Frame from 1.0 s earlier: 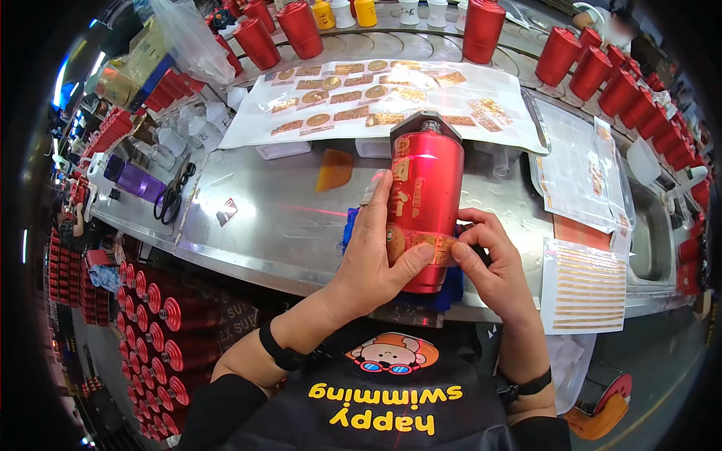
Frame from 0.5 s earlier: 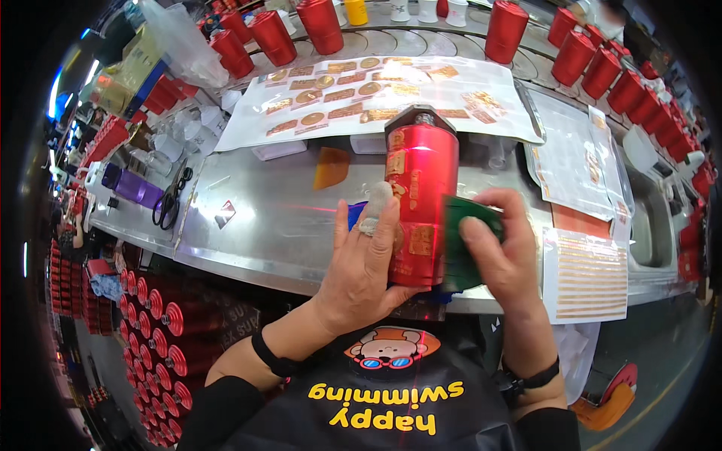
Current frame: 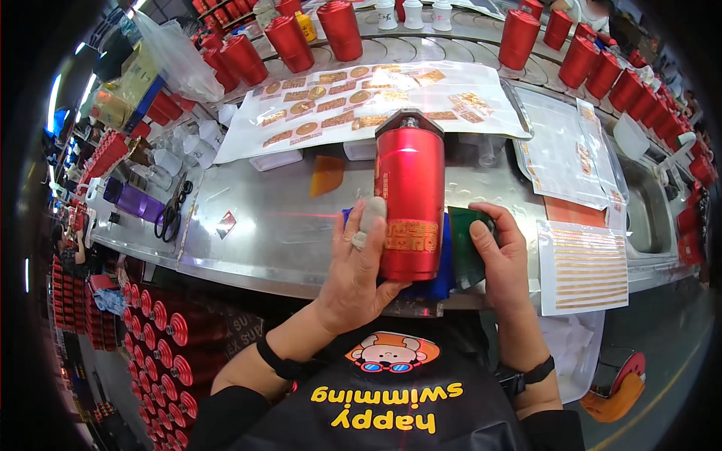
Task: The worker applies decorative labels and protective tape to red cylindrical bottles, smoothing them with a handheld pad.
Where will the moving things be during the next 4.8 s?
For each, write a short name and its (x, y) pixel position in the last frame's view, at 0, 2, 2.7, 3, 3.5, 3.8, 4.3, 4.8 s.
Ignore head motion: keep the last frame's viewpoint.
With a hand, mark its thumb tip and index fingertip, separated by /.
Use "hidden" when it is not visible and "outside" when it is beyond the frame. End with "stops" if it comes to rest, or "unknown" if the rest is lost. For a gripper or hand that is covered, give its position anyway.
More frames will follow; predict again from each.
green plastic squeegee: (469, 246) (451, 283) (478, 282) (471, 290) (466, 288) (467, 285) (484, 256) (462, 257)
left hand: (409, 280)/(381, 215) (395, 276)/(378, 227) (404, 272)/(385, 203) (409, 259)/(391, 194) (415, 264)/(395, 196) (428, 264)/(409, 196) (397, 256)/(374, 198) (390, 252)/(377, 198)
right hand: (472, 224)/(471, 209) (454, 266)/(440, 248) (478, 269)/(475, 247) (471, 276)/(467, 256) (467, 272)/(465, 257) (467, 267)/(464, 249) (478, 262)/(478, 230) (460, 277)/(422, 260)

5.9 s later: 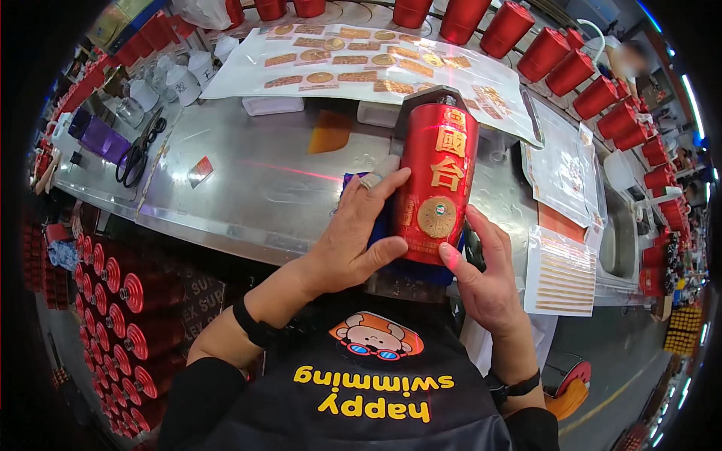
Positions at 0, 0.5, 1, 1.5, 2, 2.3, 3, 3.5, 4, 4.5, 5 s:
green plastic squeegee: (474, 250) (470, 255) (490, 267) (469, 278) (468, 279) (469, 276) (473, 266) (471, 258) (480, 271) (467, 278) (476, 267)
left hand: (412, 256)/(405, 173) (414, 240)/(399, 168) (422, 257)/(412, 181) (431, 244)/(444, 217) (426, 235)/(439, 220) (438, 247)/(447, 228) (433, 250)/(448, 238) (420, 240)/(422, 201) (420, 245)/(423, 203) (431, 240)/(443, 226) (439, 246)/(446, 239)
right hand: (458, 262)/(440, 242) (456, 269)/(439, 255) (499, 255)/(495, 231) (475, 266)/(467, 242) (474, 266)/(467, 241) (475, 263)/(469, 236) (456, 262)/(458, 250) (448, 259)/(458, 251) (482, 261)/(484, 239) (464, 268)/(465, 244) (477, 259)/(475, 240)

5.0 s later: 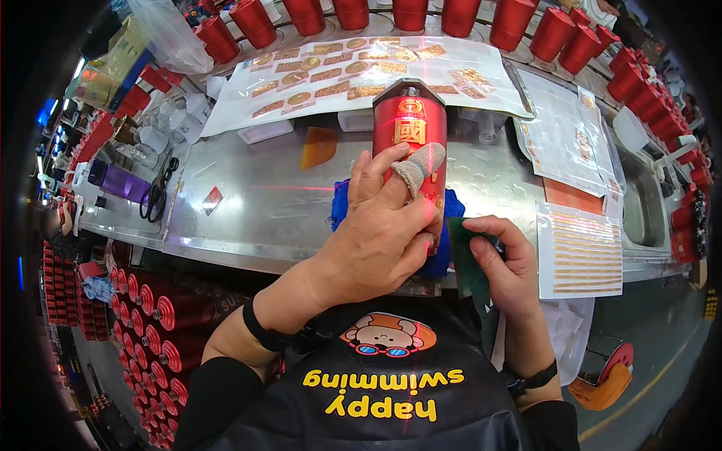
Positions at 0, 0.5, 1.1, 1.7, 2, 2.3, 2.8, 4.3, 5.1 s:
green plastic squeegee: (470, 255) (464, 238) (466, 237) (466, 237) (473, 243) (484, 233) (456, 240) (432, 253) (421, 211)
left hand: (423, 238)/(426, 229) (405, 227)/(413, 205) (404, 241)/(390, 181) (402, 242)/(384, 184) (394, 265)/(417, 247) (416, 262)/(454, 253) (389, 257)/(382, 217) (410, 257)/(373, 178) (421, 256)/(384, 175)
right hand: (471, 246)/(465, 227) (441, 253)/(449, 232) (431, 244)/(454, 230) (434, 243)/(452, 228) (452, 237)/(456, 219) (480, 222)/(480, 194) (449, 237)/(452, 214) (431, 284)/(409, 262) (438, 225)/(421, 197)

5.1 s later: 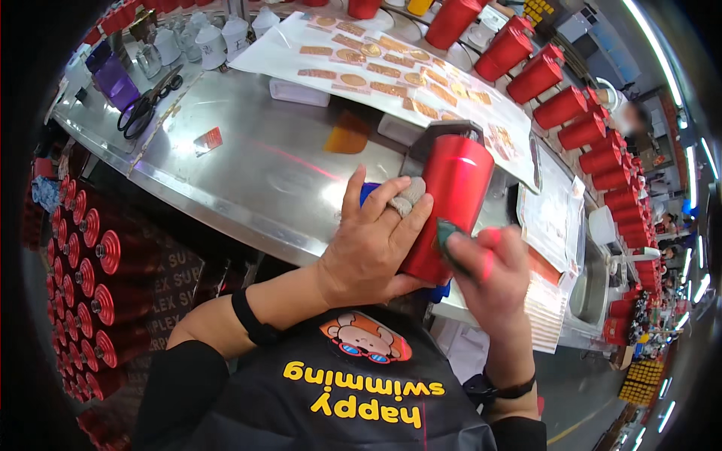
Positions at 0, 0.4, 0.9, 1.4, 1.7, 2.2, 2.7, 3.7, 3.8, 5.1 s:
red bottle with gold labels: (450, 203) (449, 201) (449, 203) (444, 202) (448, 205) (448, 202) (451, 208) (438, 202) (439, 200) (432, 198)
green plastic squeegee: (452, 245) (469, 266) (465, 257) (487, 257) (465, 256) (471, 257) (456, 257) hidden hidden hidden
left hand: (425, 279)/(429, 199) (431, 276)/(433, 193) (415, 281)/(415, 195) (410, 273)/(403, 194) (416, 275)/(426, 207) (403, 282)/(391, 201) (462, 204)/(480, 170) (403, 263)/(406, 182) (403, 262)/(407, 182) (400, 260)/(390, 178)
right hand: (457, 260)/(464, 236) (451, 276)/(459, 248) (472, 234)/(478, 235) (495, 245)/(496, 231) (468, 246)/(466, 235) (478, 246)/(475, 237) (457, 246)/(453, 236) (526, 342)/(532, 330) (522, 344)/(530, 334) (512, 346)/(524, 340)

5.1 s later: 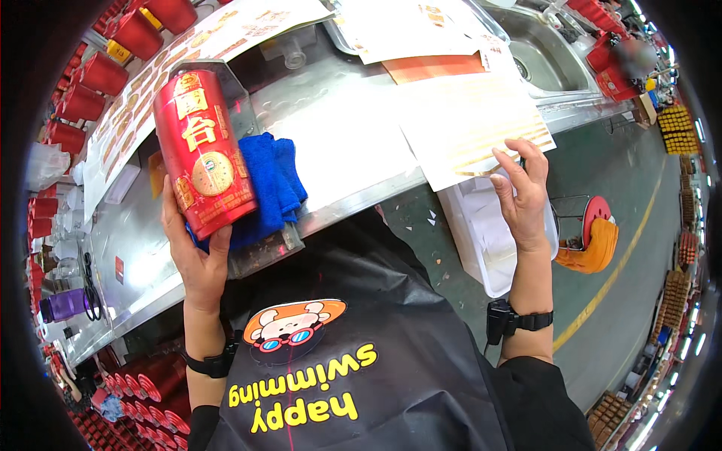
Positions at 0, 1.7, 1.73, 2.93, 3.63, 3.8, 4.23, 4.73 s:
red bottle with gold labels: (203, 152) (200, 146) (200, 146) hidden (186, 151) (187, 150) (195, 148) (197, 148)
thin gold decal strip: (487, 173) (238, 211) (238, 211) (258, 204) (245, 207) (249, 206) (242, 212) (245, 210)
left hand: (229, 222)/(168, 180) (221, 235)/(215, 231) (220, 236)/(215, 232) unknown
right hand: (487, 179)/(495, 161) (267, 199)/(275, 192) (269, 198)/(276, 191) (280, 193)/(294, 186) stops

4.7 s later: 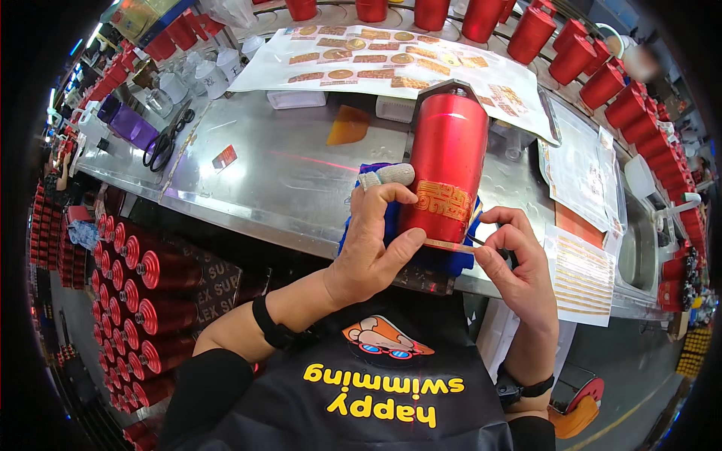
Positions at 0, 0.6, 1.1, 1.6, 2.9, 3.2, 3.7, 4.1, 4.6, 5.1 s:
green plastic squeegee: (496, 253) (500, 256) (510, 261) stops
thin gold decal strip: (448, 246) (454, 249) (462, 252) (462, 253) (459, 252) (457, 253) (455, 251) (456, 250) (464, 252) (468, 253)
left hand: (424, 235)/(408, 196) (407, 262)/(422, 256) (423, 270)/(437, 263) (426, 269)/(439, 265) (424, 266)/(436, 262) (422, 273)/(433, 271) (424, 261)/(442, 235) (431, 259)/(454, 236) (422, 270)/(443, 275) (432, 271)/(450, 274)

